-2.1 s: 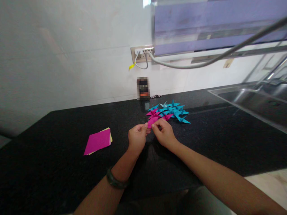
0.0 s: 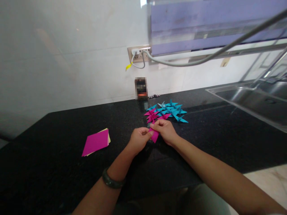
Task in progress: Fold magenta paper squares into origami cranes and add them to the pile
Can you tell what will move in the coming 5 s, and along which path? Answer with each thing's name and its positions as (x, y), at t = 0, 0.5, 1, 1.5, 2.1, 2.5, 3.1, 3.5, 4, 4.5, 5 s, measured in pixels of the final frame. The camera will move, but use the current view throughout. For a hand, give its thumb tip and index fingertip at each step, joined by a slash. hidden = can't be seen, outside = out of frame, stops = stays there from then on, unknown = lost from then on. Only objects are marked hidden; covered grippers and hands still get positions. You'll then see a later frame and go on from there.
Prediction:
partly folded magenta origami paper: (154, 135) (151, 128) (150, 128) (149, 123) (146, 121) (146, 121) (146, 121) (148, 124) (149, 126) (151, 127) (152, 128)
left hand: (154, 133)/(152, 136) (151, 129)/(151, 128) (149, 128)/(150, 128) (148, 124)/(150, 124) (145, 122)/(149, 122) (145, 122)/(149, 120) (145, 123)/(150, 121) (145, 122)/(148, 123) (146, 122)/(149, 125) (148, 123)/(151, 126) (153, 133)/(153, 132)
right hand: (150, 125)/(155, 129) (150, 126)/(151, 120) (154, 125)/(151, 119) (154, 122)/(152, 120) (152, 123)/(149, 119) (153, 122)/(150, 118) (153, 123)/(148, 118) (153, 121)/(151, 123) (152, 124)/(150, 127) (152, 127)/(152, 127) (153, 126)/(153, 126)

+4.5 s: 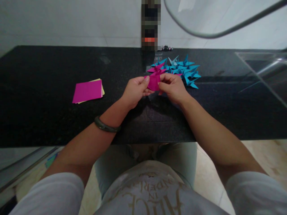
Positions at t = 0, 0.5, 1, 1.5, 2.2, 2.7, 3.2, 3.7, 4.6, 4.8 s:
partly folded magenta origami paper: (154, 82) (155, 84) (157, 87) (152, 82) (154, 76) (154, 76) (155, 86) (151, 83) (149, 77) (149, 77)
left hand: (151, 75)/(153, 82) (155, 90)/(155, 89) (154, 93)/(157, 92) (154, 88)/(156, 86) (147, 71)/(153, 79) (147, 69)/(153, 81) (154, 75)/(154, 88) (150, 73)/(151, 85) (148, 73)/(149, 81) (148, 74)/(149, 81)
right hand: (155, 82)/(155, 83) (157, 80)/(157, 81) (154, 84)/(156, 85) (153, 86)/(152, 81) (157, 81)/(149, 78) (153, 85)/(148, 82) (153, 82)/(160, 75) (160, 72)/(157, 80) (148, 91)/(151, 84) (150, 88)/(151, 88)

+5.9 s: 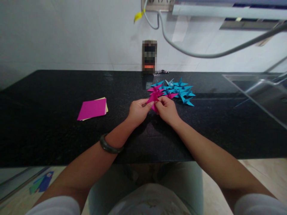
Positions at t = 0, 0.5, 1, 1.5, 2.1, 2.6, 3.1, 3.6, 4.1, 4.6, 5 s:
left hand: (154, 103)/(155, 101) (150, 98)/(151, 102) (153, 99)/(152, 102) (153, 104)/(152, 104) (152, 103)/(154, 97) (152, 105)/(157, 98) (154, 104)/(156, 101) (153, 101)/(153, 93) (151, 100)/(154, 100) (153, 101)/(154, 102) (152, 101)/(152, 102)
right hand: (157, 102)/(157, 106) (153, 100)/(155, 105) (150, 103)/(153, 108) (155, 102)/(156, 103) (155, 101)/(155, 104) (160, 96)/(158, 98) (160, 95)/(158, 98) (161, 94)/(158, 100) (157, 98)/(155, 101) stops

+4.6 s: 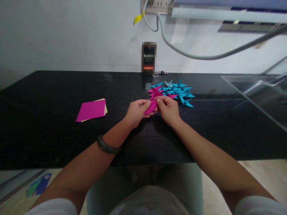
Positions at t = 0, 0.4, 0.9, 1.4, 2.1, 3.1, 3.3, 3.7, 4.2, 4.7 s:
left hand: (152, 102)/(153, 103) (151, 102)/(151, 104) (152, 104)/(153, 104) (152, 104)/(153, 104) (156, 104)/(154, 106) (152, 104)/(152, 111) (153, 105)/(153, 111) (150, 109)/(153, 111) (156, 108)/(153, 111) (155, 108)/(152, 115)
right hand: (157, 99)/(155, 100) (155, 100)/(153, 100) (152, 103)/(153, 103) (156, 97)/(154, 103) (153, 100)/(156, 104) (158, 98)/(159, 101) (158, 98)/(159, 102) (158, 98)/(160, 102) (156, 99)/(158, 102) (154, 100)/(156, 104)

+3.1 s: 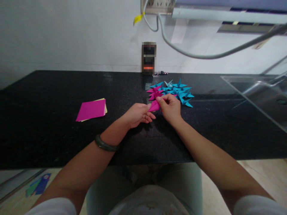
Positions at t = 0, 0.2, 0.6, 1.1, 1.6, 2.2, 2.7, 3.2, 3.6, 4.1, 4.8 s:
left hand: (152, 104)/(152, 111) (153, 105)/(153, 111) (150, 109)/(153, 111) (156, 108)/(153, 111) (155, 108)/(152, 115) (153, 108)/(153, 109) (155, 104)/(157, 99) (152, 104)/(154, 101) (154, 105)/(152, 102) (155, 109)/(152, 112) (153, 105)/(151, 114)
right hand: (158, 98)/(159, 101) (158, 98)/(159, 102) (158, 98)/(160, 102) (156, 99)/(158, 102) (154, 100)/(156, 103) (152, 104)/(154, 105) (154, 101)/(157, 108) (153, 101)/(157, 102) (153, 99)/(157, 105) stops

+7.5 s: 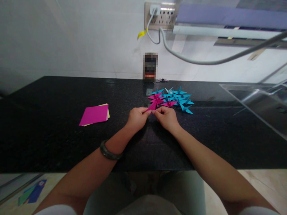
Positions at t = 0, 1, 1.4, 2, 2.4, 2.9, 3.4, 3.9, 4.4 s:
partly folded magenta origami paper: (152, 107) (151, 108) (151, 109) (151, 107) (152, 108) (155, 109) (154, 112) stops
left hand: (150, 111)/(151, 111) (153, 111)/(154, 112) (154, 112)/(154, 113) (157, 113)/(154, 115) (156, 115)/(154, 116) (155, 113)/(154, 116) (155, 110)/(152, 113) stops

